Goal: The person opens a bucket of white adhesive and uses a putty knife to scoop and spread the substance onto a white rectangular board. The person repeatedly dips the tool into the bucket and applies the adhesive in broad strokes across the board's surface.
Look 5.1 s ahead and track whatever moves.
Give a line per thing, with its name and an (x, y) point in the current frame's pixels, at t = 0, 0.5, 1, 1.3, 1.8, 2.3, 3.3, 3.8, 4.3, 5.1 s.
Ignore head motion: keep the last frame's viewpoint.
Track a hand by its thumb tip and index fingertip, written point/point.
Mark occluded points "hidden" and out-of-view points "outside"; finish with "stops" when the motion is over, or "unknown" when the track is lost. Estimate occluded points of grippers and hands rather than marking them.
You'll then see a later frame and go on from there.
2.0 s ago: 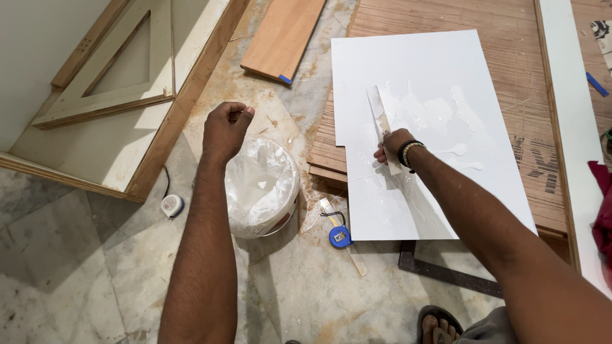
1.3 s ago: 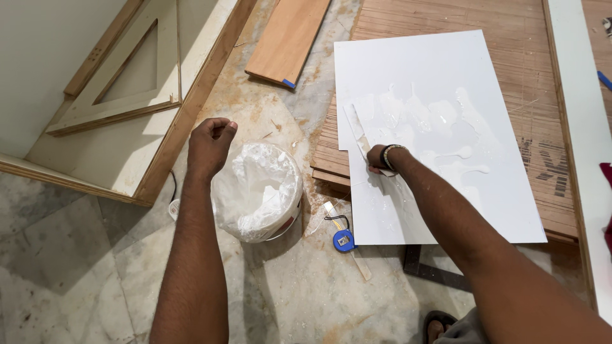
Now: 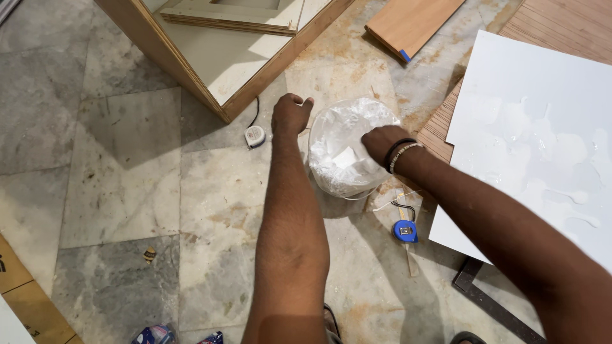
flat strip putty knife: (422, 135) (391, 151) (388, 157) (393, 159) (391, 163) (398, 162) (390, 151) (396, 139) (433, 137) (595, 141)
left hand: (311, 101)/(300, 103) (309, 101)/(299, 104) (312, 100)/(301, 102) (313, 99)/(301, 101) (314, 99)/(302, 100) (316, 94)/(303, 96) (317, 94)/(306, 97) (318, 95)/(307, 97) (320, 93)/(308, 95) (321, 93)/(311, 94)
right hand: (372, 146)/(372, 149) (434, 153)/(428, 150) (410, 179)/(415, 168) (418, 179)/(427, 161) (426, 174)/(419, 169) (422, 165)/(405, 188) (422, 171)/(430, 153) (431, 157)/(432, 152) (453, 152)/(443, 186) (596, 164)/(607, 159)

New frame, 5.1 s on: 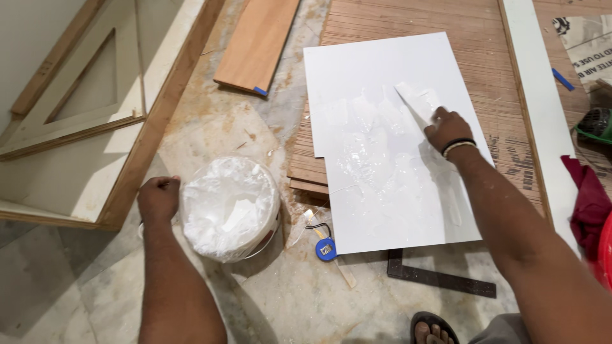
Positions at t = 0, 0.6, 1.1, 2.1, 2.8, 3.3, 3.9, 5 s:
flat strip putty knife: (421, 110) (419, 104) (453, 124) (460, 120) (453, 126) (461, 124) (463, 139) (457, 49)
left hand: (177, 179)/(170, 183) (169, 178)/(164, 183) (258, 122)/(247, 116) (325, 155)/(308, 140) (317, 153)/(298, 138) (290, 145)/(270, 134) (217, 119)/(211, 121) (166, 165)/(162, 173)
right hand: (430, 128)/(437, 119) (435, 118)/(436, 121) (468, 139)/(468, 157) (480, 135)/(477, 143) (471, 149)/(474, 145) (487, 150)/(491, 145) (490, 149)/(494, 143) (458, 64)/(454, 53)

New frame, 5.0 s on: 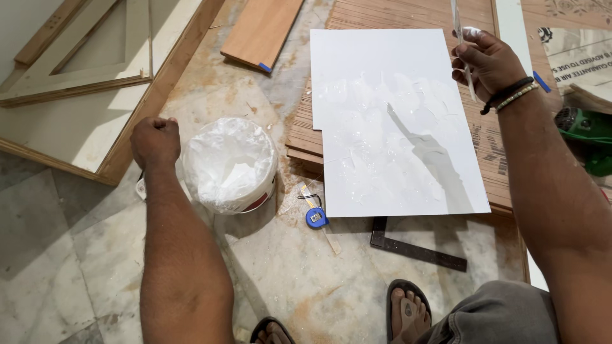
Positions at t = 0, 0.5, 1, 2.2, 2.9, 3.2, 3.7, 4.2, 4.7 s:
flat strip putty knife: (460, 33) (437, 43) (285, 109) (289, 118) (299, 109) (285, 103) (283, 107) (282, 107) (278, 101)
plastic adhesive liner bag: (229, 164) (229, 164) (229, 164) (229, 164) (239, 169) (237, 170) (239, 167) (240, 178) (233, 175)
left hand: (174, 120)/(168, 128) (182, 129)/(168, 146) (173, 136)/(175, 160) (185, 132)/(198, 152) (213, 125)/(213, 138) (210, 140)/(212, 137) (210, 141)/(208, 152) (205, 161)/(208, 163) (181, 148)/(185, 152)
right hand: (459, 47)/(457, 38) (444, 49)/(426, 50) (294, 149)/(298, 156) (291, 145)/(294, 153) (287, 135)/(290, 149) (280, 132)/(285, 143) (281, 136)/(290, 151) (277, 139)/(284, 148) (282, 149)/(291, 155)

